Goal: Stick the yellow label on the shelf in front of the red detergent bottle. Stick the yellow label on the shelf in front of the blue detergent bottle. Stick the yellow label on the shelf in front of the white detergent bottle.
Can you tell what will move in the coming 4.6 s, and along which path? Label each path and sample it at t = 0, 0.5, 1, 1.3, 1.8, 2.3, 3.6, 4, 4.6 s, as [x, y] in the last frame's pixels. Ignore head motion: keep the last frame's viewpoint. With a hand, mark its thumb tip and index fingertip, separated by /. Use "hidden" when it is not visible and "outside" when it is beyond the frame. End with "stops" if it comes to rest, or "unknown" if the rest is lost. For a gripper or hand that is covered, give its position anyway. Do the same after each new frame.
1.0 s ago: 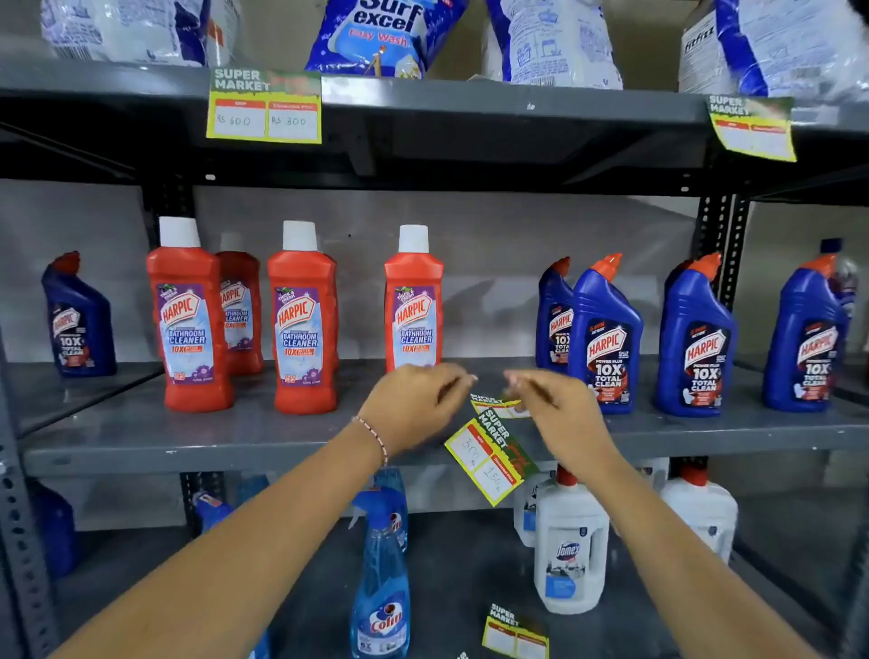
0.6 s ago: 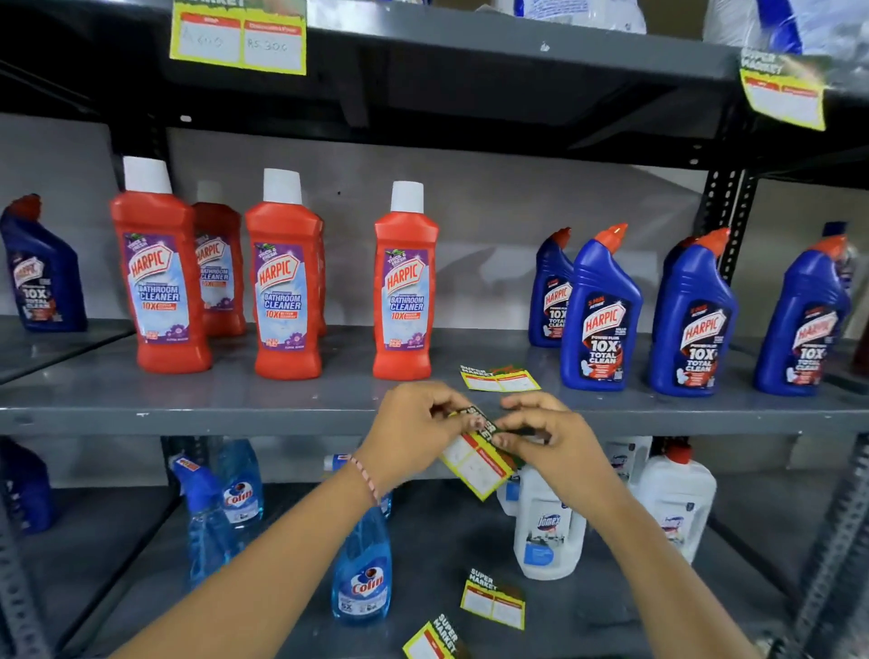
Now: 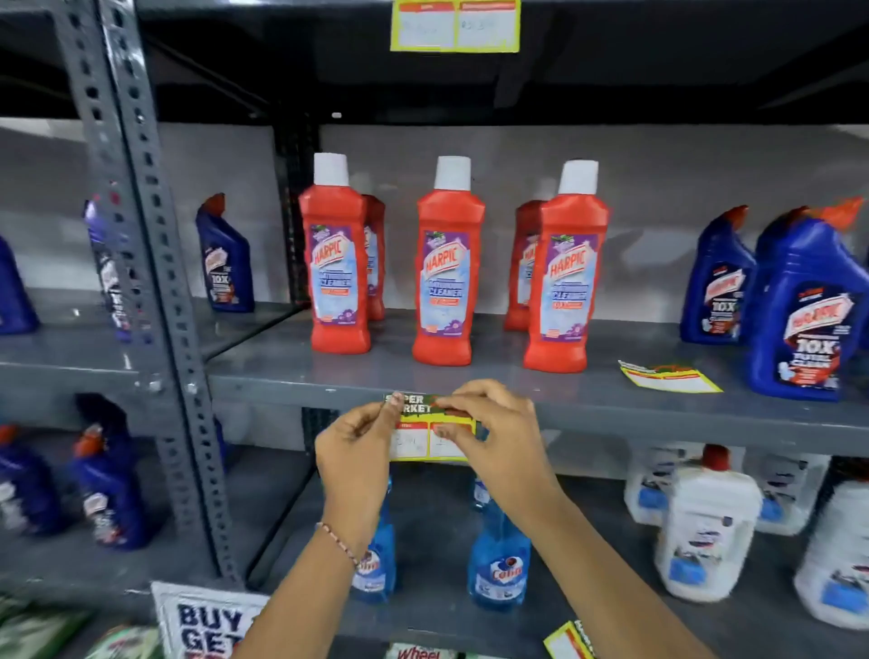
yellow supermarket price label: [430, 428] [419, 423] [406, 424] stops
yellow supermarket price label: [668, 376] [668, 376] [668, 376] [668, 376] [742, 365] outside outside stops
yellow supermarket price label: [627, 611] [627, 611] [627, 611] [627, 611] [627, 611] [627, 611] [630, 611] [605, 609] outside
left hand: [400, 399]/[404, 408] [394, 387]/[368, 419] [520, 371]/[529, 357] [634, 373]/[622, 382] [701, 373]/[708, 348] outside [657, 593]/[660, 580] [636, 594]/[605, 567] outside
right hand: [438, 426]/[434, 401] [447, 418]/[434, 396] [622, 389]/[609, 356] [656, 383]/[670, 366] [755, 390]/[777, 348] outside [771, 595]/[763, 583] [655, 637]/[658, 593] outside

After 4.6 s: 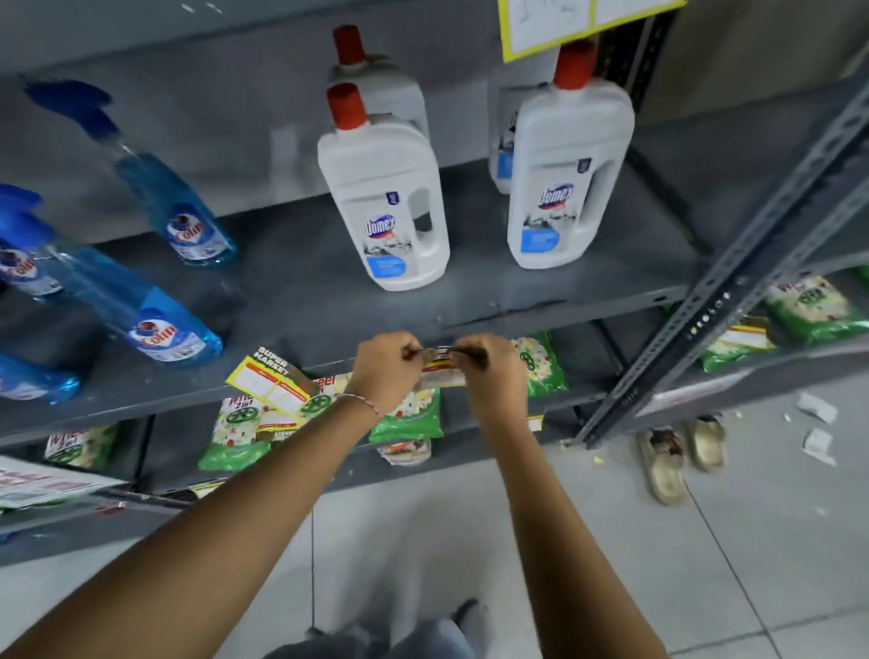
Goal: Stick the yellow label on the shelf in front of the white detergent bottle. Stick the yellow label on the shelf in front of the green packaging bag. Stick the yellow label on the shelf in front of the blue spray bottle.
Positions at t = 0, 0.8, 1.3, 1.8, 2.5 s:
yellow supermarket price label: [440, 363] [497, 345] [515, 343] stops
yellow supermarket price label: [273, 380] [273, 380] [288, 388] [225, 428] [114, 431]
left hand: [427, 352]/[420, 363] [474, 333]/[454, 357] [293, 388]/[290, 359] [178, 428]/[187, 421] [60, 422]/[62, 436]
right hand: [455, 359]/[456, 352] [521, 325]/[534, 324] [424, 344]/[421, 345] [231, 426]/[226, 414] [108, 414]/[108, 412]

